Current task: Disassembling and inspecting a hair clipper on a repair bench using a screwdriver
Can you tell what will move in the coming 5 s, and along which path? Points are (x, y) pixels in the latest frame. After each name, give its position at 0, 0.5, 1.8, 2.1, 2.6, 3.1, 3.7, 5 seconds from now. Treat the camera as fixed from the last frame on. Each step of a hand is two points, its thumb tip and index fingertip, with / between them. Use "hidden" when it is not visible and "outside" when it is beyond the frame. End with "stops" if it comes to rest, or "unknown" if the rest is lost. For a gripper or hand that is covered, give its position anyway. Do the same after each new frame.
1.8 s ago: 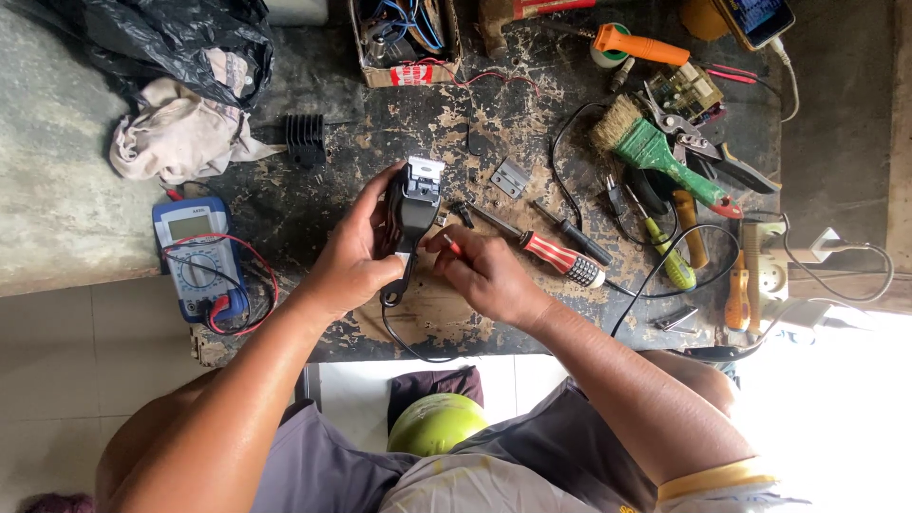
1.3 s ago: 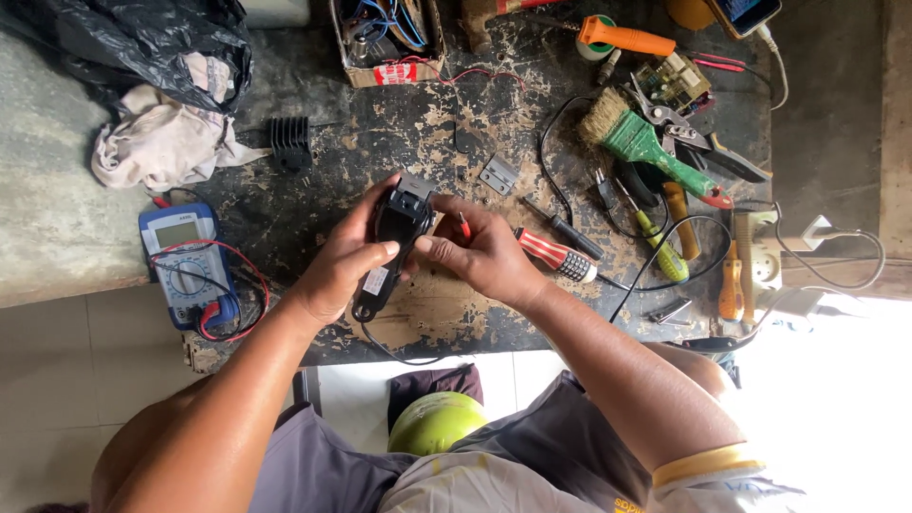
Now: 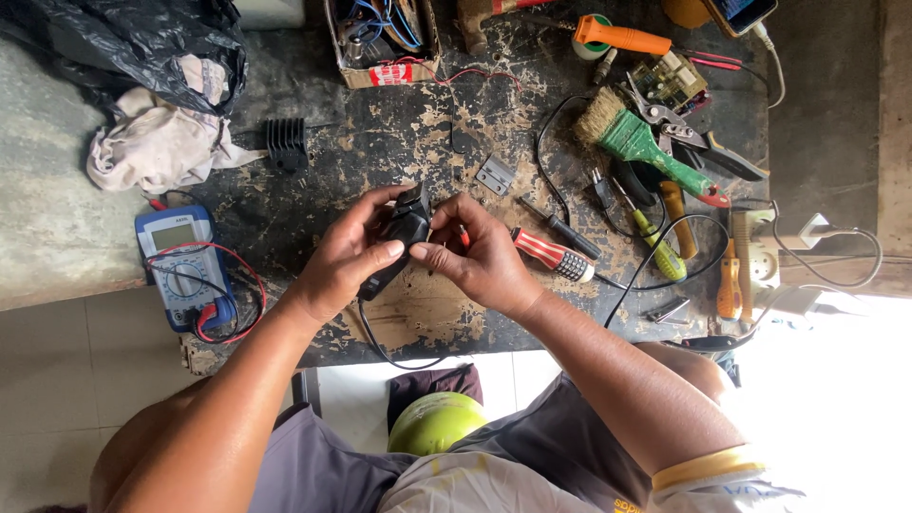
black hair clipper: (399, 237) (388, 249) (392, 261) (393, 260) (391, 262) (387, 265) (383, 259) (408, 260)
small thin red screwdriver: (465, 238) (466, 242) (464, 241) (465, 243) (465, 241) (459, 238) (461, 243) (436, 248)
left hand: (402, 244)/(410, 189) (375, 238)/(408, 197) (388, 250)/(415, 245) (388, 250)/(417, 244) (389, 246)/(415, 246) (389, 237)/(409, 259) (383, 223)/(400, 241) (405, 227)/(394, 216)
right hand: (410, 254)/(427, 231) (419, 253)/(427, 238) (417, 256)/(425, 255) (415, 258)/(422, 257) (418, 254)/(423, 251) (421, 244)/(426, 245) (417, 250)/(428, 227) (392, 277)/(400, 227)

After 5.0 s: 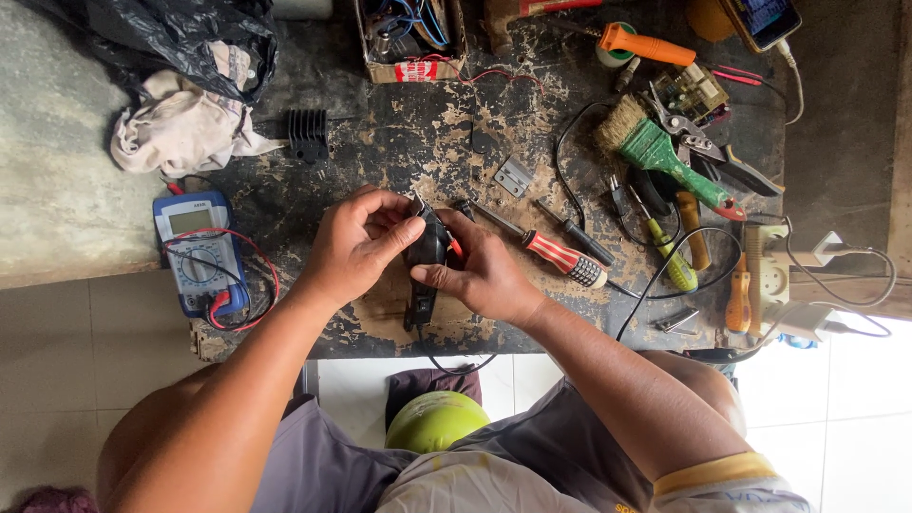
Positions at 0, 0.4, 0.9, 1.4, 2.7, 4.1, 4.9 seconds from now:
black hair clipper: (426, 256) (426, 253) (418, 236) (415, 217) (422, 216) (402, 193) (422, 210)
small thin red screwdriver: (455, 247) (458, 242) (460, 244) (453, 252) (452, 252) (453, 255) (440, 269)
left hand: (426, 223)/(414, 212) (427, 222)/(416, 202) (418, 213)/(401, 203) (408, 200)/(403, 188) (411, 204)/(419, 192) (421, 229)/(381, 149) (434, 228)/(411, 173)
right hand: (410, 273)/(420, 224) (411, 262)/(420, 216) (415, 268)/(426, 204) (413, 280)/(417, 241) (413, 275)/(437, 255) (417, 276)/(420, 256) (424, 283)/(436, 283)

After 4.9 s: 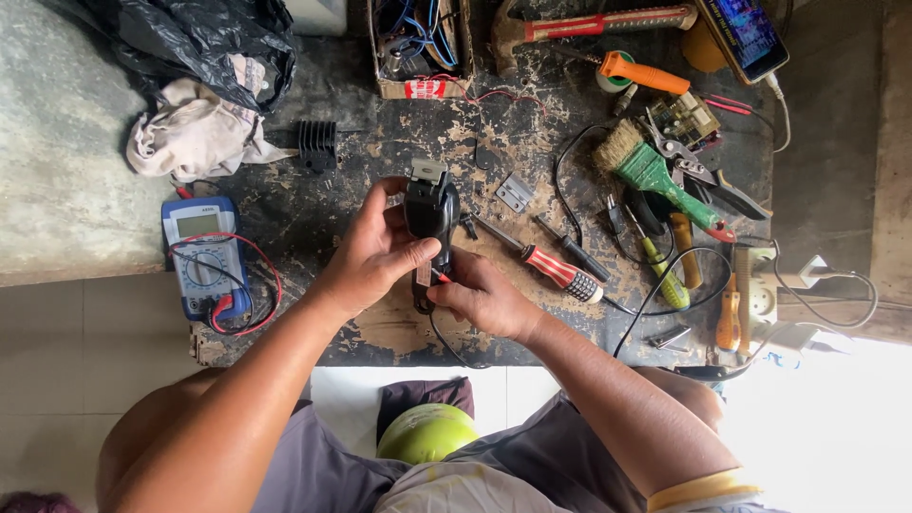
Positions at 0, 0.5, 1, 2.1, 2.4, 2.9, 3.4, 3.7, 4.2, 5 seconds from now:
black hair clipper: (429, 222) (429, 225) (429, 232) (430, 238) (428, 238) (426, 240) (422, 245) (419, 253) (427, 262) (406, 213)
small thin red screwdriver: (443, 279) (462, 260) (506, 237) (505, 240) (505, 240) (502, 240) (496, 241) (492, 243) (495, 240) (462, 271)
left hand: (441, 240)/(420, 186) (444, 248)/(410, 187) (438, 261)/(422, 195) (435, 265)/(423, 206) (435, 265)/(422, 204) (437, 269)/(424, 204) (438, 272)/(429, 206) (439, 274)/(431, 212) (437, 252)/(438, 209) (419, 221)/(384, 164)
right hand: (427, 293)/(439, 293) (431, 276)/(438, 275) (466, 231)/(470, 203) (458, 231)/(462, 200) (450, 234)/(455, 199) (452, 234)/(454, 200) (453, 236)/(452, 202) (455, 235)/(454, 204) (464, 230)/(456, 194) (417, 301)/(421, 269)

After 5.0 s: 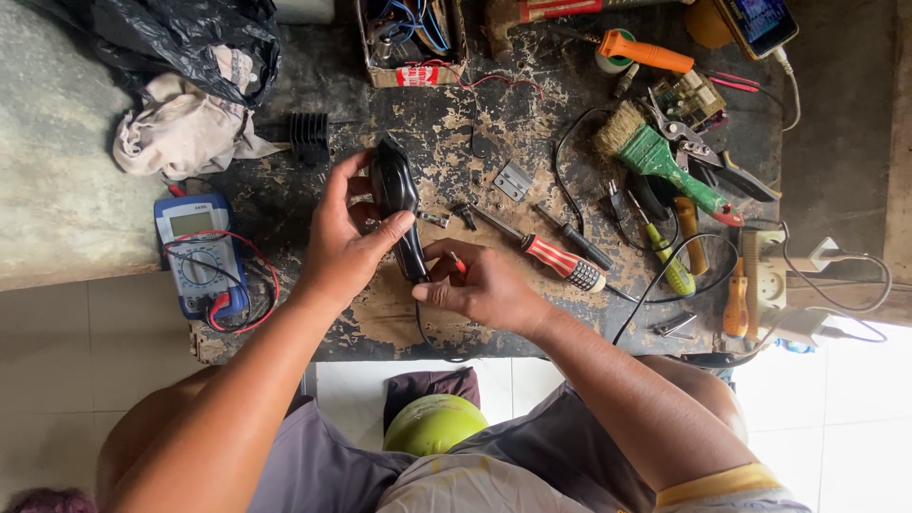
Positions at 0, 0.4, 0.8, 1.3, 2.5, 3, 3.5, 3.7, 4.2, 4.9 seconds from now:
black hair clipper: (399, 205) (401, 205) (406, 201) (406, 200) (425, 212) (421, 212) (421, 215) (421, 215) (412, 207) (412, 200)
small thin red screwdriver: (459, 264) (448, 271) (459, 262) (454, 259) (452, 246) (453, 248) (454, 252) (453, 252) (461, 244) (466, 245)
left hand: (412, 213)/(375, 156) (415, 217)/(373, 151) (414, 240)/(373, 146) (411, 259)/(363, 144) (412, 274)/(394, 152) (409, 272)/(387, 149) (411, 276)/(392, 157) (408, 279)/(391, 160) (420, 275)/(393, 159) (425, 252)/(399, 165)
right hand: (414, 295)/(418, 262) (418, 294)/(415, 254) (431, 288)/(426, 248) (430, 284)/(424, 248) (416, 285)/(431, 260) (415, 288)/(433, 263) (414, 289)/(435, 266) (414, 288)/(436, 271) (418, 276)/(437, 247) (419, 270)/(444, 241)

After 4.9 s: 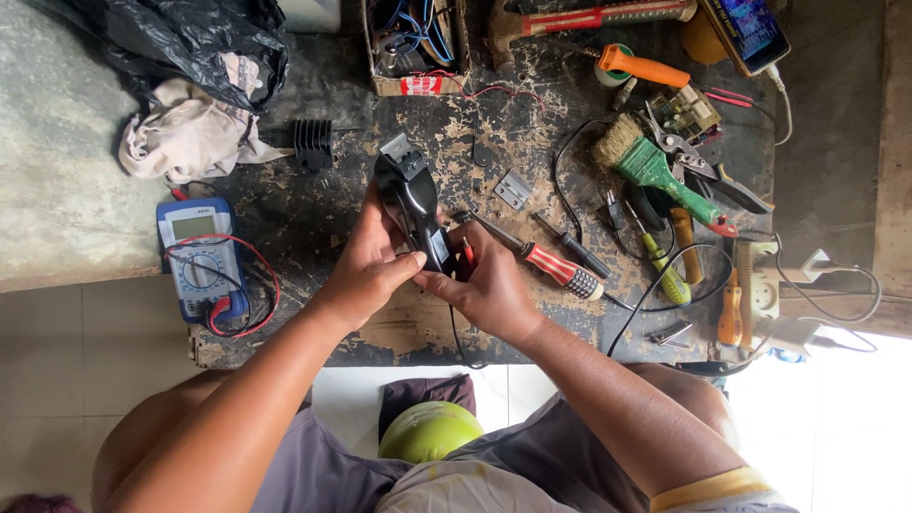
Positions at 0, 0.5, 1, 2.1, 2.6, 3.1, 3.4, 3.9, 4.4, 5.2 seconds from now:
black hair clipper: (415, 207) (416, 208) (408, 199) (397, 208) (393, 206) (392, 215) (395, 214) (401, 215) (396, 209) (400, 185)
small thin red screwdriver: (467, 252) (473, 257) (471, 262) (484, 263) (462, 233) (464, 230) (465, 239) (541, 175) (505, 210) (433, 281)
left hand: (427, 259)/(402, 172) (427, 248)/(407, 179) (426, 234)/(407, 179) (399, 207)/(403, 192) (387, 202)/(410, 197) (391, 212)/(411, 213) (398, 210)/(414, 212) (397, 208)/(423, 207) (385, 188)/(413, 199) (367, 171)/(425, 175)
right hand: (421, 276)/(446, 248) (425, 274)/(458, 241) (428, 271)/(448, 238) (449, 271)/(445, 246) (461, 245)/(448, 249) (468, 246)/(453, 252) (468, 251)/(469, 249) (543, 191)/(553, 183) (543, 211)/(535, 216) (452, 287)/(447, 296)

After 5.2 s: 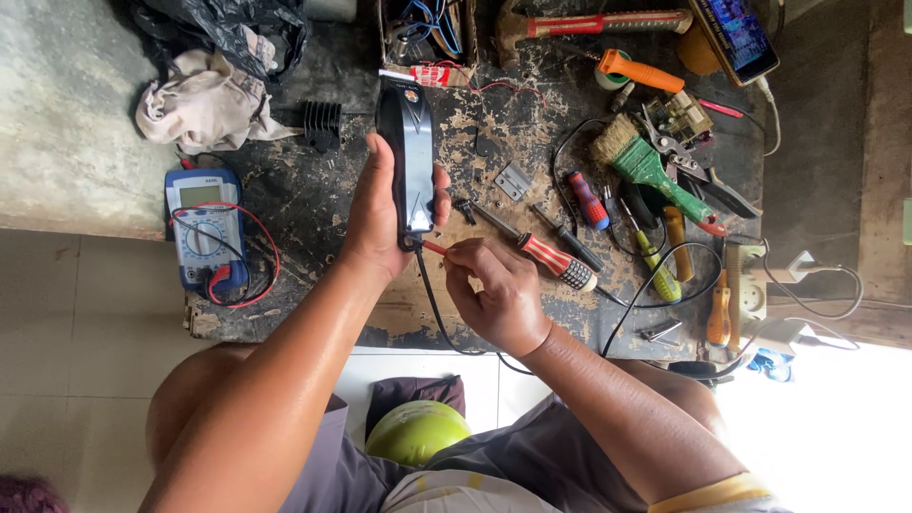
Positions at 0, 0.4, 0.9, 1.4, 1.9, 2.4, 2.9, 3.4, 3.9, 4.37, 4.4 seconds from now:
black hair clipper: (408, 157) (427, 163) (429, 174) (440, 197) (437, 204) (434, 207) (431, 216) stops
small thin red screwdriver: (435, 248) (435, 263) (439, 265) (468, 236) (465, 240) (463, 242) (458, 254) stops
left hand: (377, 139)/(431, 151) (397, 155)/(443, 178) (401, 165)/(436, 177) (435, 184)/(450, 162) (430, 200)/(444, 185) (434, 200)/(448, 186) (428, 207)/(443, 198) (428, 209)/(443, 210) (419, 211)/(441, 207) (416, 214)/(438, 201) (415, 215)/(438, 200)
right hand: (452, 256)/(447, 263) (444, 270)/(433, 265) (449, 275)/(435, 262) (450, 231)/(479, 161) (448, 235)/(466, 186) (441, 237)/(477, 166) (439, 248)/(473, 184) (437, 248)/(467, 200) stops

